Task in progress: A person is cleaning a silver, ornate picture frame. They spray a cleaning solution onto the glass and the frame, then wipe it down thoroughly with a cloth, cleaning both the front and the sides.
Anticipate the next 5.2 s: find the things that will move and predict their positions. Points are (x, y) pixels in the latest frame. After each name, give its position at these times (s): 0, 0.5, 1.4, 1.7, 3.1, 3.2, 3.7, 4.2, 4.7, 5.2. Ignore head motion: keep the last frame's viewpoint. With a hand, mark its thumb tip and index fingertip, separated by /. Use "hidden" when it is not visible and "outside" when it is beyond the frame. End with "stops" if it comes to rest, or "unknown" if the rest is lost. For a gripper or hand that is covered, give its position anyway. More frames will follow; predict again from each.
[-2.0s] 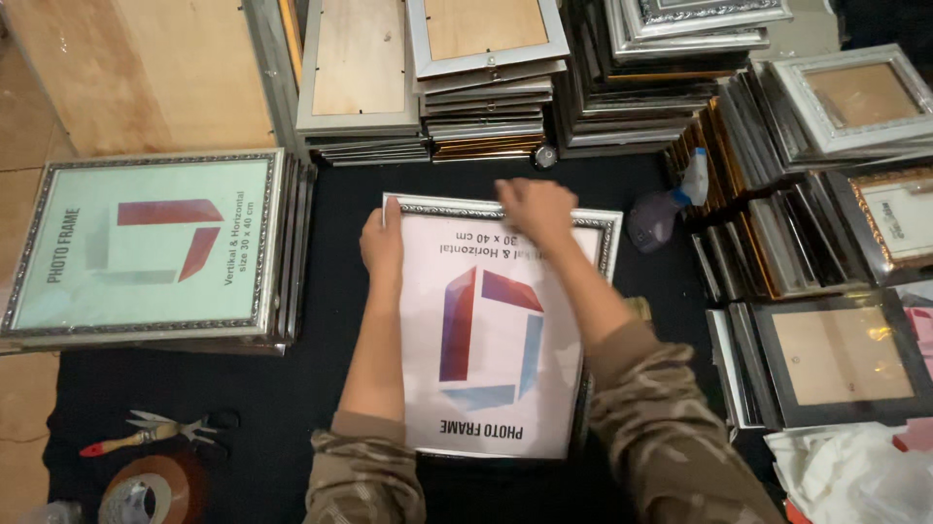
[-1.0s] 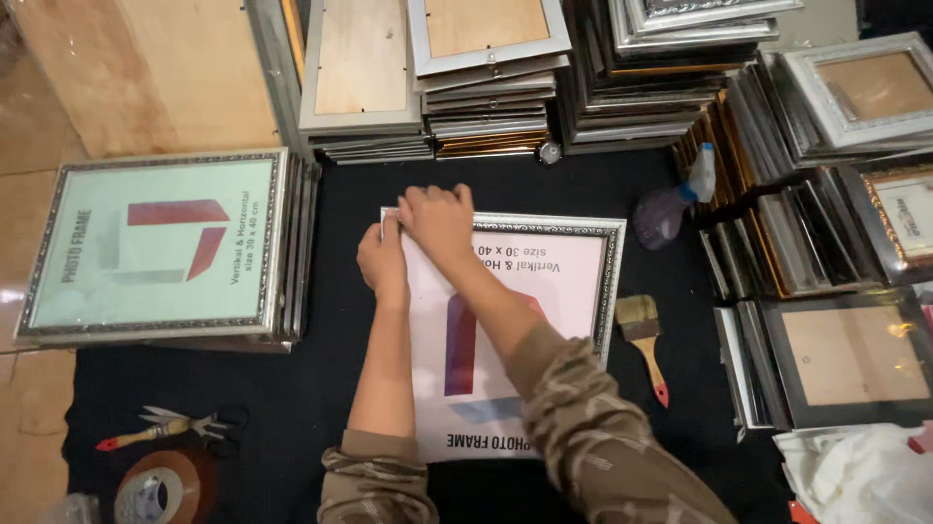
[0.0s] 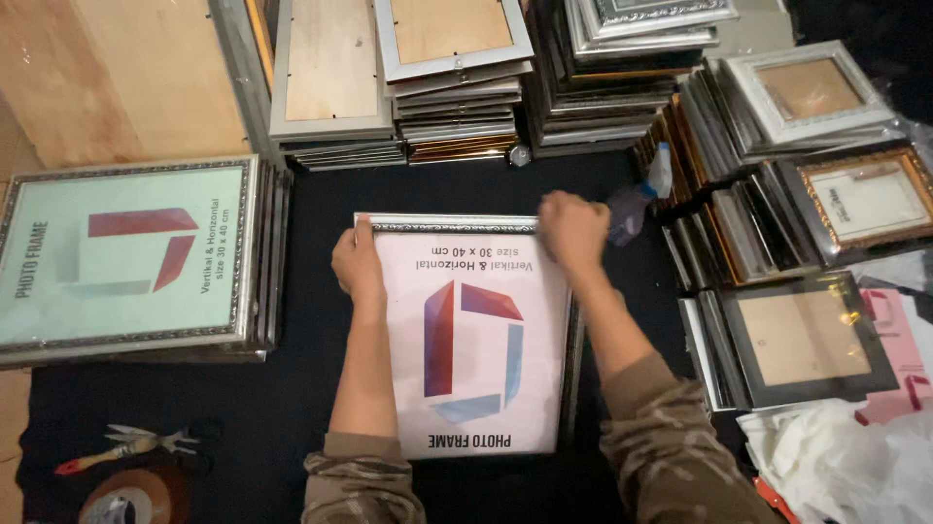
silver ornate picture frame with pink insert: (474, 338) (476, 338) (488, 283) (483, 299) (488, 314) (489, 312) (486, 312) (478, 310) (473, 314) (466, 315)
small grey-brown wiping cloth: hidden (587, 240) (529, 195) (487, 213) hidden hidden hidden (587, 222) (604, 200) (587, 195)
left hand: (363, 218)/(372, 235) (363, 218)/(374, 238) (297, 301)/(311, 301) (325, 295)/(333, 302) (334, 265)/(348, 284) (333, 264)/(346, 284) (334, 261)/(347, 279) (334, 259)/(347, 277) (428, 243)/(399, 221) (482, 256)/(443, 245)
right hand: (545, 198)/(548, 207) (613, 215)/(608, 224) (516, 158)/(527, 163) (459, 178)/(473, 184) (332, 226)/(347, 232) (374, 220)/(386, 229) (465, 203)/(469, 216) (580, 192)/(585, 200) (621, 181)/(619, 194) (534, 193)/(540, 198)

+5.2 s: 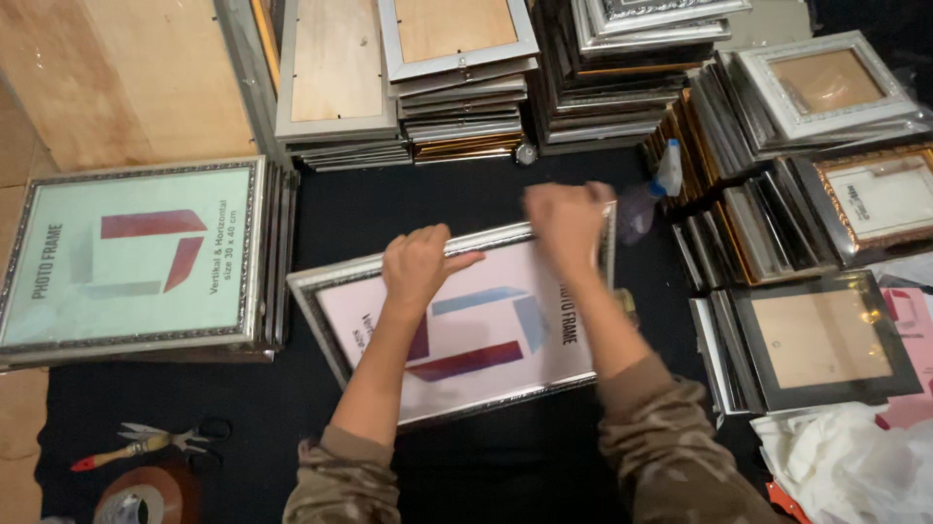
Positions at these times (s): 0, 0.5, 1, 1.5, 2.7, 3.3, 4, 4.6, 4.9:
silver ornate picture frame with pink insert: (466, 320) (458, 327) (459, 330) (458, 335) (476, 320) (481, 314) (487, 311) (503, 310) (502, 310)
small grey-brown wiping cloth: (591, 197) (573, 192) (611, 223) (603, 255) (565, 242) (574, 243) (598, 301) (553, 357) (602, 289)
left hand: (483, 260)/(443, 249) (469, 264)/(430, 254) (472, 263)/(435, 254) (470, 264)/(432, 256) (476, 232)/(454, 246) (466, 229)/(462, 235) (477, 221)/(475, 226) (495, 224)/(492, 228) (495, 225)/(491, 228)
right hand: (536, 196)/(542, 201) (582, 186)/(581, 200) (610, 245)/(615, 242) (586, 272)/(590, 265) (540, 251)/(556, 242) (539, 254)/(562, 239) (573, 312)/(590, 299) (541, 366)/(550, 353) (588, 295)/(611, 282)

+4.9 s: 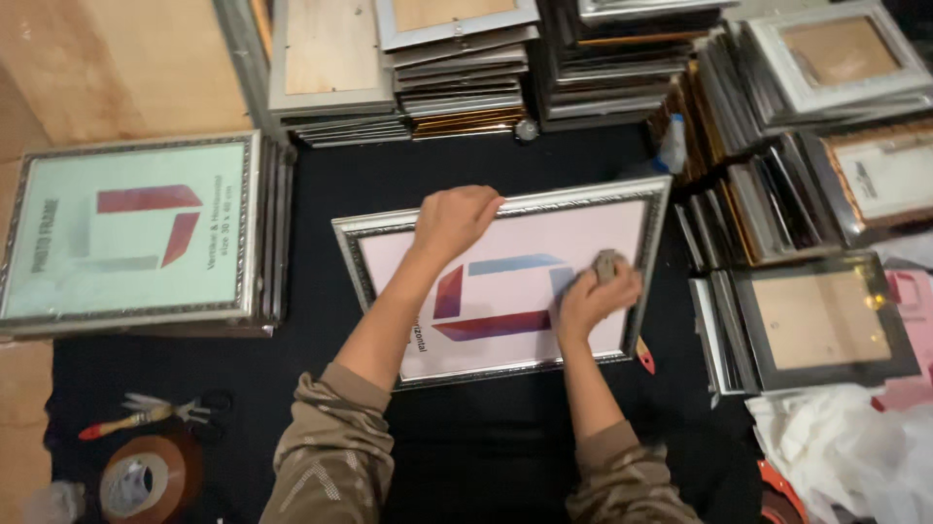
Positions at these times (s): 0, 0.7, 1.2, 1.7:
silver ornate picture frame with pink insert: (503, 285) (503, 293) (503, 299) (505, 314)
small grey-brown wiping cloth: (606, 266) (623, 278) (498, 358) (526, 396)
left hand: (498, 198)/(494, 202) (498, 210)/(492, 211) (509, 228)/(491, 212) (496, 266)/(486, 235)
right hand: (592, 272)/(615, 259) (603, 294)/(628, 278) (495, 376)/(493, 367) (528, 391)/(522, 390)

